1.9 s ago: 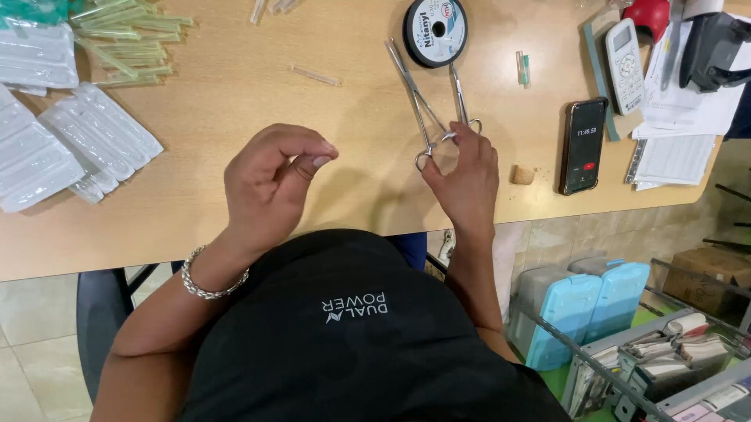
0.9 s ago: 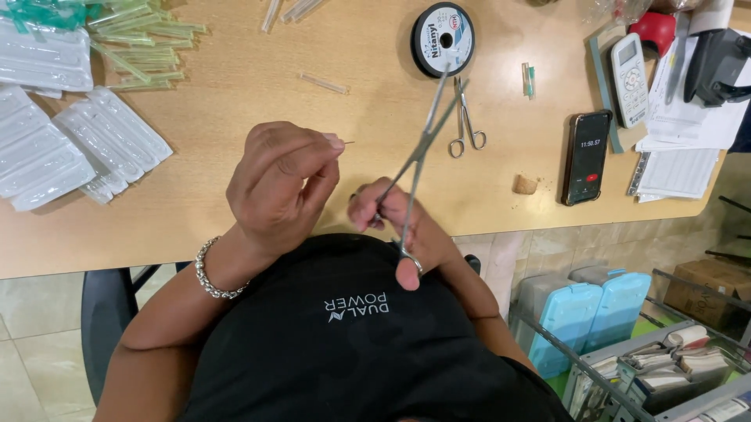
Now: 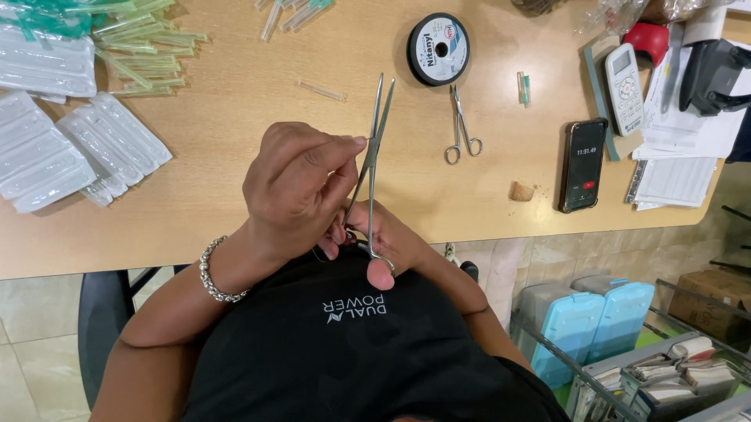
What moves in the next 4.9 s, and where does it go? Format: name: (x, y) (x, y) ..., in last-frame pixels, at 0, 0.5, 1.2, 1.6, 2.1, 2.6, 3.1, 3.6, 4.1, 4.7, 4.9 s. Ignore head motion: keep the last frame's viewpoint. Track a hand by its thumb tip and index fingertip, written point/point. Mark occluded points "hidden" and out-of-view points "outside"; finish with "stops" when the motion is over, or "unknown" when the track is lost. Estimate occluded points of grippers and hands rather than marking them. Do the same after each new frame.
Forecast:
long steel forceps: (371, 164) (373, 164) (386, 174) (384, 176) (376, 184) stops
thin needle with nylon thread: (370, 138) (372, 140) (386, 150) (385, 153) (375, 158) stops
left hand: (346, 147)/(360, 145) (353, 151)/(365, 146) (362, 157)/(377, 156) (364, 156)/(374, 153) (359, 155)/(368, 156) (359, 156)/(366, 154) (359, 155)/(367, 153) (356, 155)/(367, 153) (358, 158)/(369, 156) stops
right hand: (388, 291)/(332, 243) (387, 286)/(340, 248) (414, 288)/(360, 256) (413, 292)/(356, 254) (396, 300)/(351, 249) (391, 295)/(348, 248) (386, 293)/(351, 252) (373, 285)/(350, 254) (388, 295)/(350, 254) stops

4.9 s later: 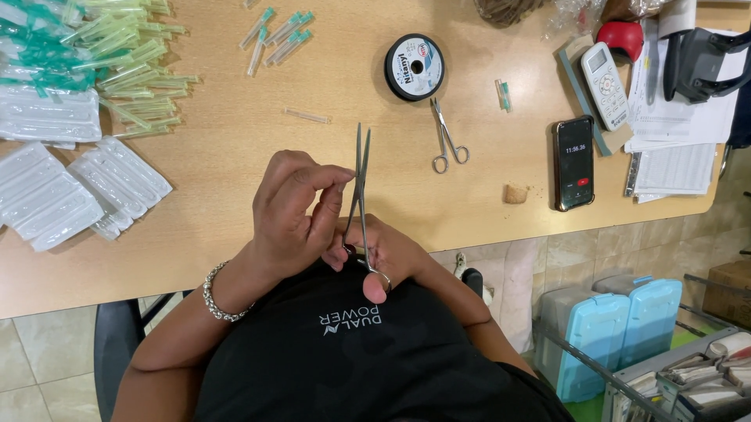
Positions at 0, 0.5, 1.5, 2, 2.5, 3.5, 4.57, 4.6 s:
long steel forceps: (359, 197) (359, 197) (358, 194) (355, 192) (355, 191) (356, 192) (403, 182) (418, 176)
left hand: (334, 177)/(346, 174) (336, 177)/(348, 172) (334, 177)/(345, 170) (333, 175)/(344, 169) (332, 175)/(343, 169) (332, 176)/(344, 171) (312, 149)/(315, 134) (310, 147)/(312, 131)
right hand: (377, 306)/(340, 265) (370, 305)/(335, 261) (367, 307)/(335, 259) (357, 299)/(341, 261) (352, 296)/(343, 264) (363, 302)/(345, 265) (352, 279)/(354, 216) (349, 271)/(360, 210)

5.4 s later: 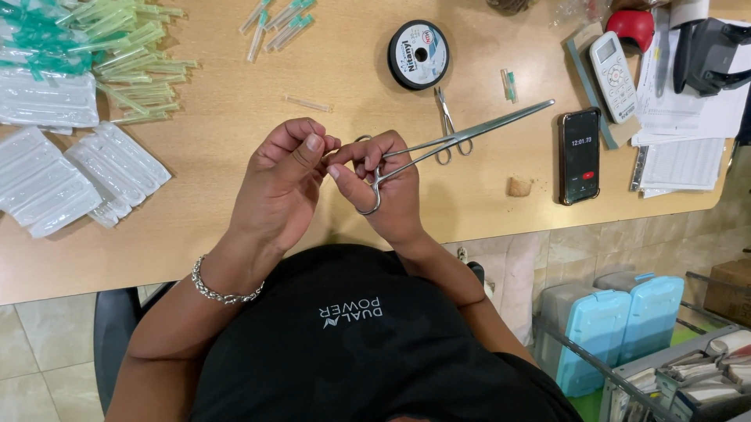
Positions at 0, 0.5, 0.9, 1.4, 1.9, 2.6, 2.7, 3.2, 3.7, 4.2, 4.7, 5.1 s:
long steel forceps: (452, 140) (449, 132) (453, 133) (389, 123) (384, 143) stops
thin needle with nylon thread: (324, 152) (329, 157) (319, 144) (318, 146) (338, 192) (346, 123) (342, 116) (336, 115) (341, 119) stops
left hand: (321, 138)/(322, 132) (323, 142)/(324, 137) (321, 144)/(318, 138) (316, 155)/(322, 149) (334, 197)/(339, 191) (344, 128)/(344, 127) (342, 117)/(336, 119) (334, 124)/(335, 121) (342, 130)/(341, 129) stops
right hand: (328, 166)/(367, 166) (329, 166)/(368, 167) (341, 169)/(383, 155) (396, 182)/(424, 149) (339, 184)/(334, 176) (463, 21)/(455, 33) (482, 26)/(475, 32) (333, 96)/(329, 96) (365, 66)/(363, 74) (340, 98)/(336, 100) (392, 49)/(382, 50) (353, 88)/(354, 92)

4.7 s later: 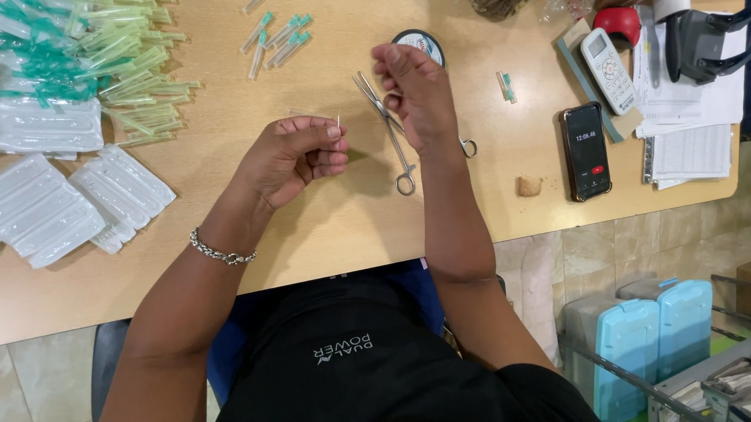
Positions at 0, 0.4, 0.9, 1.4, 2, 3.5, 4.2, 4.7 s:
right hand: (388, 50)/(377, 54) (352, 90)/(353, 96) (399, 42)/(382, 46) (383, 54)/(383, 55) (368, 68)/(366, 74) (361, 85)/(361, 90) (361, 86)/(363, 92) (353, 105)/(346, 109)

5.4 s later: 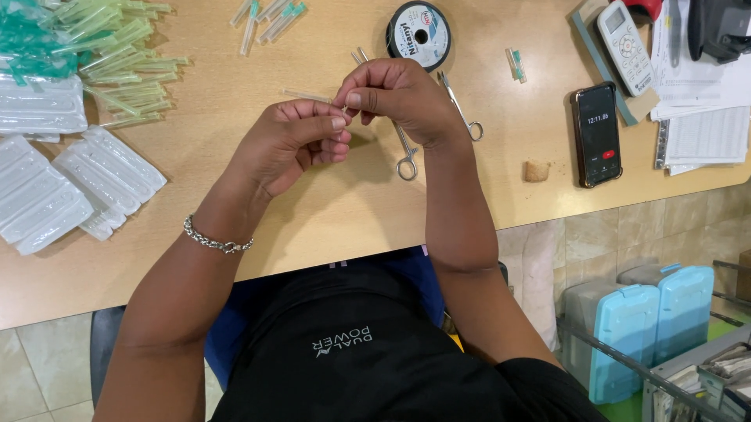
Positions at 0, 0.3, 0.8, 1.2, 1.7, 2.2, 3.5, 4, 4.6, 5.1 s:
long steel forceps: (395, 124) (395, 124) (395, 124) (395, 124) (395, 124) (380, 119) (341, 154) (327, 156) (329, 155) (333, 156)
thin needle with nylon thread: (345, 113) (345, 113) (341, 109) (336, 120) (340, 118) (338, 112) (359, 132) (367, 141) stops
left hand: (345, 123)/(345, 119) (346, 124)/(346, 120) (342, 119)/(342, 114) (334, 110)/(337, 108) (339, 114)/(341, 114) (340, 115)/(341, 116) (359, 136)/(358, 132) (368, 145)/(368, 140) (361, 144)/(365, 139) (359, 146)/(364, 139)
right hand: (344, 97)/(341, 101) (345, 98)/(342, 103) (353, 88)/(340, 90) (407, 160)/(425, 132) (409, 167)/(428, 136) (409, 180)/(424, 151) (411, 242)/(354, 233) (430, 238)/(360, 236) (427, 236)/(371, 243) (419, 230)/(387, 244)

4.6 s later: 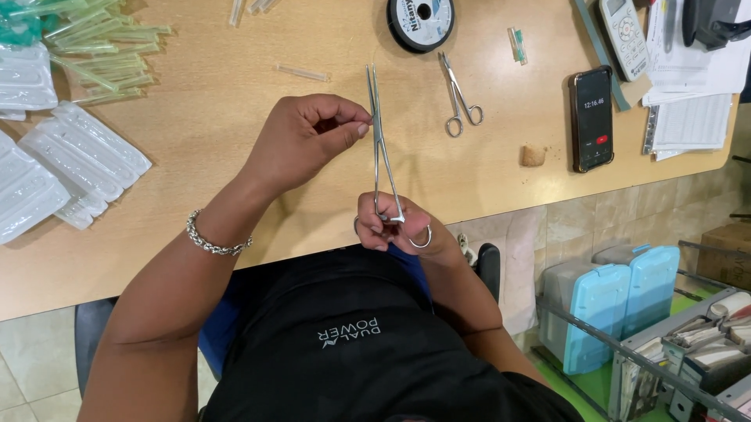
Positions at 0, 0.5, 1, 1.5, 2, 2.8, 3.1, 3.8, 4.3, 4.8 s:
thin needle with nylon thread: (372, 122) (372, 122) (356, 100) (364, 105) (367, 118) stops
left hand: (366, 128)/(370, 122) (364, 130)/(369, 122) (359, 109)/(359, 101) (365, 114)/(364, 107) (364, 126)/(365, 116) (357, 125)/(363, 114) stops
right hand: (434, 223)/(373, 230) (425, 217)/(389, 230) (442, 233)/(362, 231) (448, 217)/(364, 228) (441, 214)/(362, 228) (429, 210)/(364, 227) (426, 210)/(369, 228) (424, 207)/(378, 228) (411, 211)/(385, 229) (422, 208)/(382, 227)

